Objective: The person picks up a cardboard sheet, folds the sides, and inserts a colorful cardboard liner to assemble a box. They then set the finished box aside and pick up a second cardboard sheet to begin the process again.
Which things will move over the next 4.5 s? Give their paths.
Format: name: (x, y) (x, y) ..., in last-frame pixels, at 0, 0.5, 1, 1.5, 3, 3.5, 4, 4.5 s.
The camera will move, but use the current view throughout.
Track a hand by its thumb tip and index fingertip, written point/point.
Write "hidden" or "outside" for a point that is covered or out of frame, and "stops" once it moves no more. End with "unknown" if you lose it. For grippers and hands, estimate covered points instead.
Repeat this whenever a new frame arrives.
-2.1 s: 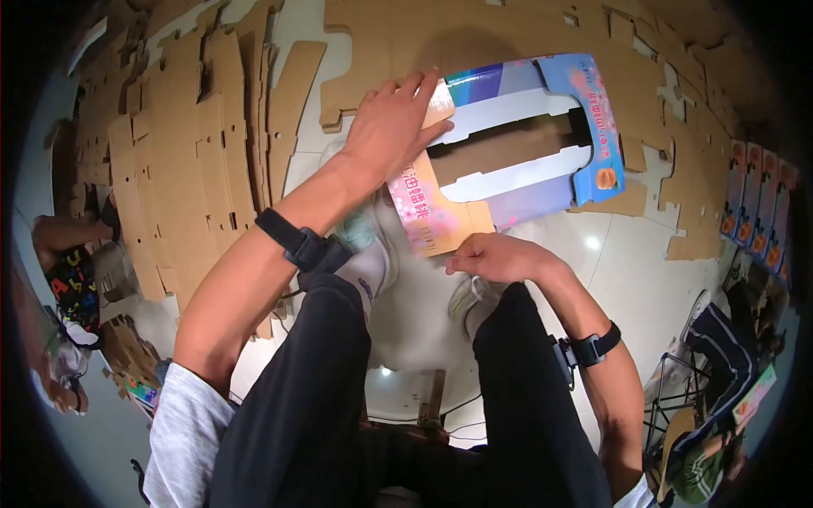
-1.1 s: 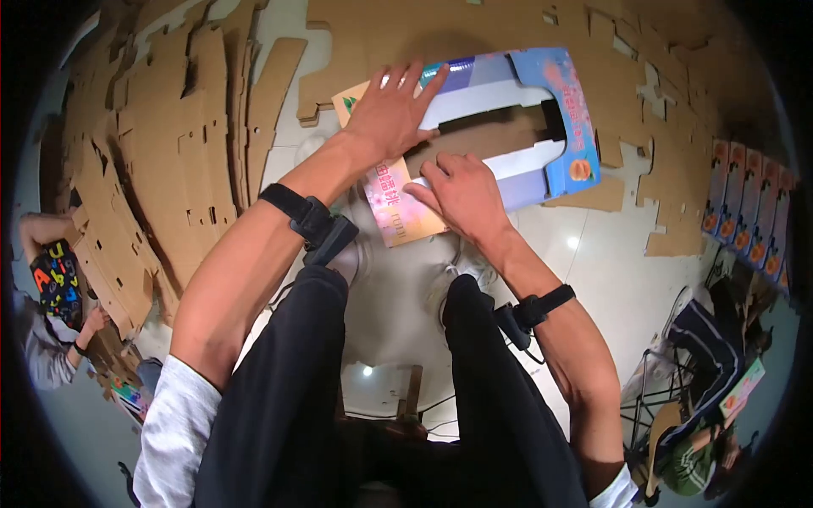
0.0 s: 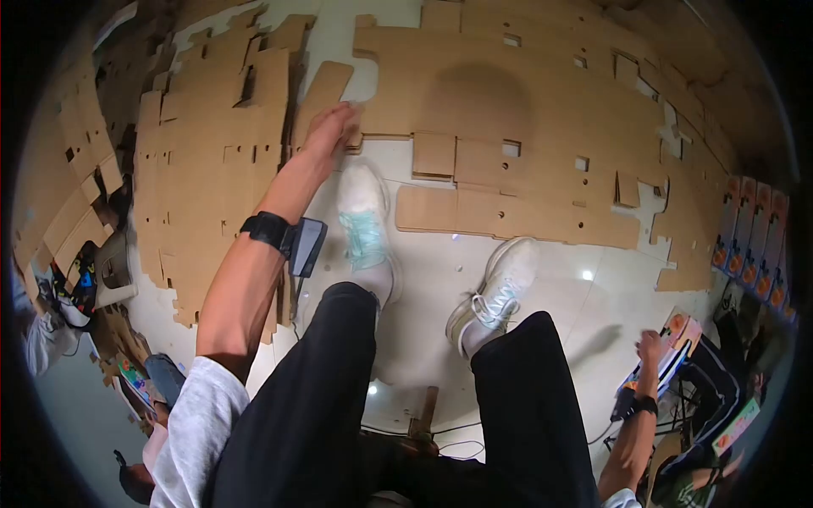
cardboard box sheet with blue and orange peach print: (508, 108) (534, 121) (567, 93) (518, 115) (541, 158) (511, 143) (505, 147) (524, 163)
left hand: (351, 107)/(352, 103) (393, 105)/(388, 117) (429, 87)/(441, 95) (339, 113)/(356, 126) (420, 216)/(428, 160) (428, 212)/(444, 162) (429, 213)/(443, 164) (414, 210)/(433, 159)
right hand: (644, 330)/(642, 331) (566, 234)/(554, 239) (648, 213)/(631, 198) (649, 200)/(644, 199) (549, 260)/(536, 249) (576, 297)/(586, 260) (594, 237)/(597, 250) (605, 236)/(607, 230)

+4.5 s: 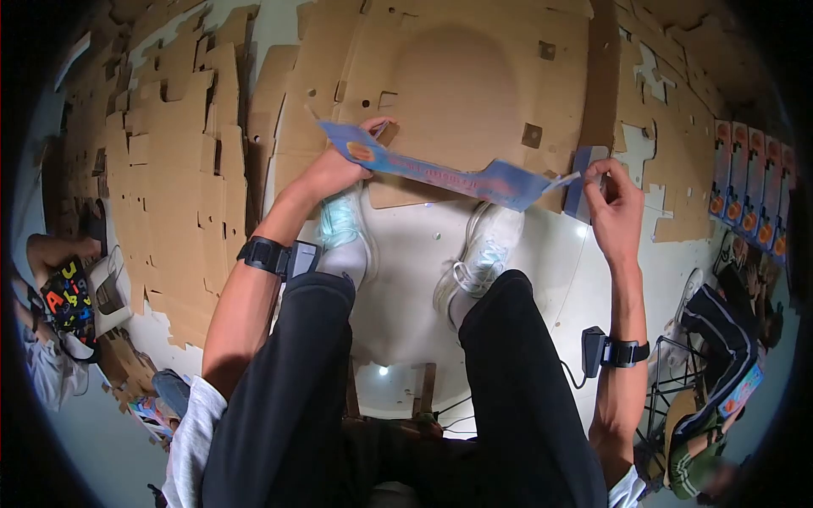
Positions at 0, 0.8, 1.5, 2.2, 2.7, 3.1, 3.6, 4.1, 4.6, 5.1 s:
cardboard box sheet with blue and orange peach print: (457, 89) (438, 87) (438, 93) (435, 102) (436, 93) (435, 92) (434, 93) (432, 97) (431, 89) (433, 90)
left hand: (374, 178)/(389, 122) (317, 137)/(323, 105) (352, 156)/(379, 107) (353, 198)/(391, 173) (377, 148)/(356, 125) (356, 129)/(352, 109) (362, 125)/(357, 115) (381, 125)/(363, 126) (373, 134)/(356, 136) (385, 134)/(364, 118)
right hand: (592, 182)/(593, 175) (503, 160)/(525, 122) (500, 174)/(520, 139) (490, 182)/(515, 131) (534, 143)/(531, 127) (520, 128)/(515, 111) (512, 125)/(511, 113) stops

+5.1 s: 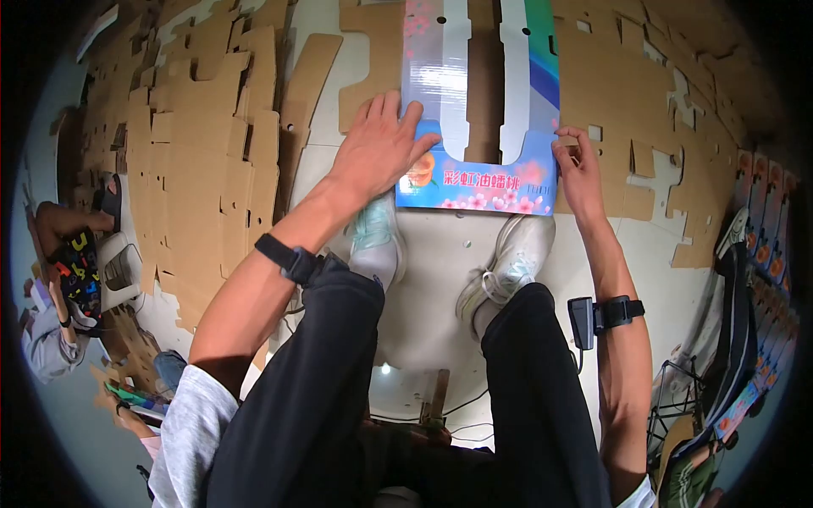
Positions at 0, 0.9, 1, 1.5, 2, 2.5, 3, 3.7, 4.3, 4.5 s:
cardboard box sheet with blue and orange peach print: (481, 97) (475, 97) (477, 99) (469, 93) (468, 99) (451, 113) (466, 131) (476, 162) (541, 17) (520, 12)
left hand: (431, 137)/(411, 118) (388, 137)/(394, 124) (388, 138)/(395, 127) (401, 148)/(406, 138) (416, 137)/(411, 104) (448, 178)/(440, 169) (461, 191)/(452, 176) (454, 81)/(416, 37) (466, 39)/outside (443, 39)/outside
right hand: (554, 145)/(555, 133) (553, 144)/(553, 132) (554, 145)/(553, 132) (556, 146)/(542, 125) (525, 156)/(508, 129) (475, 189)/(473, 171) (481, 215)/(488, 212) (527, 131)/(542, 129) (575, 160)/(611, 126) (565, 164)/(603, 126)

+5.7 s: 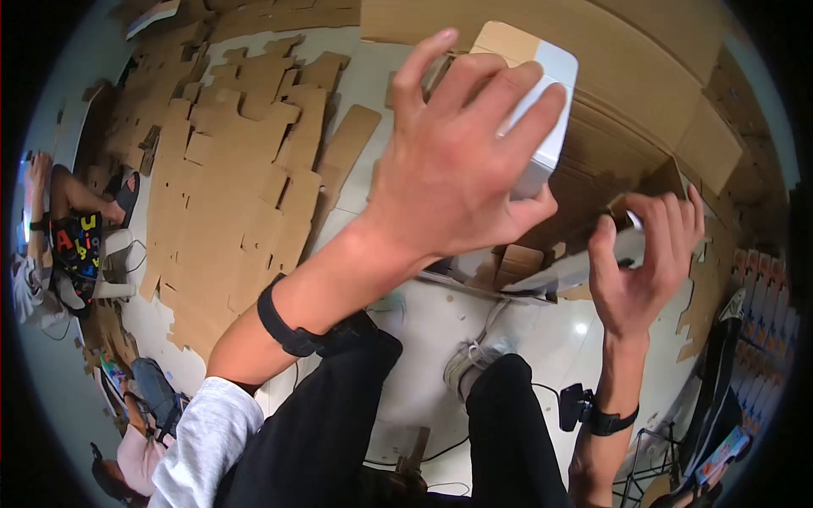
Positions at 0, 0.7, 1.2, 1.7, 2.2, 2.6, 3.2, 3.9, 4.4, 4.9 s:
cardboard box sheet with blue and orange peach print: (559, 184) (561, 200) (552, 190) (542, 194) (541, 189) (554, 185) (530, 193) (490, 273) stops
left hand: (527, 181)/(554, 110) (537, 186)/(523, 177) (511, 131)/(519, 124) outside outside (482, 23)/(526, 28) (487, 80)/(477, 55) (469, 161)/(463, 166) (448, 166)/(425, 189) (449, 176)/(434, 193)
right hand: (608, 219)/(625, 208) (722, 195)/(716, 151) (684, 139)/(717, 83) (688, 145)/(709, 90) (671, 123)/(670, 86) (676, 138)/(654, 123) (625, 167)/(622, 138) (563, 193)/(551, 210) (570, 190)/(569, 211) (569, 194)/(563, 218)

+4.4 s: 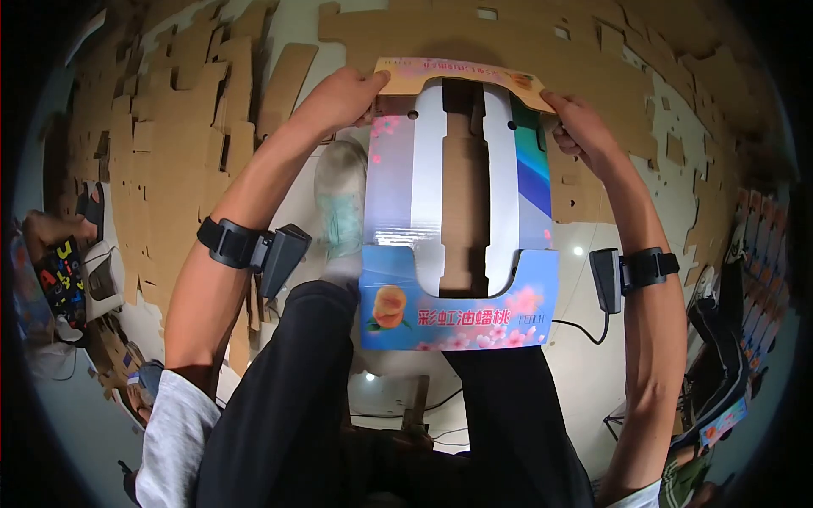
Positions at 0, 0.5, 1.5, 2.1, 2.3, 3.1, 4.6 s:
cardboard box sheet with blue and orange peach print: (462, 201) (456, 196) (449, 203) (458, 207) (458, 206) (464, 207) (649, 243)
left hand: (389, 79)/(367, 111) (392, 90)/(379, 113) (450, 186)/(457, 127) (457, 201)/(448, 182) (460, 235)/(447, 198) (453, 221)/(444, 193) (290, 157)/(293, 133)
right hand: (545, 91)/(548, 116) (545, 96)/(541, 124) (491, 159)/(535, 119) (497, 169)/(535, 121) (500, 161)/(540, 119) (500, 158)/(540, 118) (658, 276)/(647, 276)

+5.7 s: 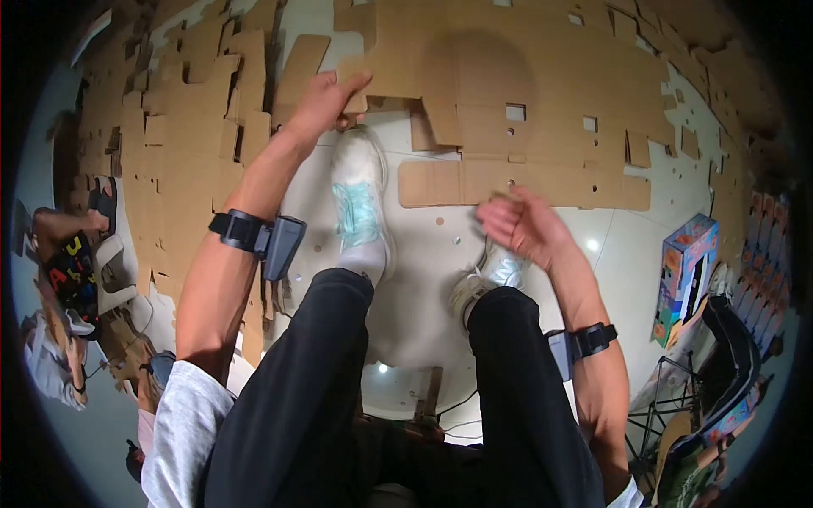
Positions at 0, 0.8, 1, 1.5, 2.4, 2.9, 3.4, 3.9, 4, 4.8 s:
brown die-cut cardboard box sheet: (508, 83) (489, 106) (473, 110) (463, 111) (475, 107) (449, 130) (456, 125) (462, 126) (466, 126) (451, 131)
left hand: (369, 75)/(363, 89) (278, 162)/(311, 156) (301, 134)/(309, 131) (346, 151)/(352, 122) (414, 178)/(425, 118) (364, 227)/(392, 199) (371, 213)/(386, 183) (382, 214)/(400, 187) (384, 217)/(405, 189) (370, 209)/(399, 186)
right hand: (512, 186)/(494, 200) (637, 181)/(629, 171) (666, 159)/(670, 151) (544, 196)/(552, 182) (587, 219)/(571, 197) (535, 232)/(525, 218) (575, 266)/(586, 227) (594, 205)/(593, 205) (576, 185)/(582, 199) (494, 179)/(496, 182)

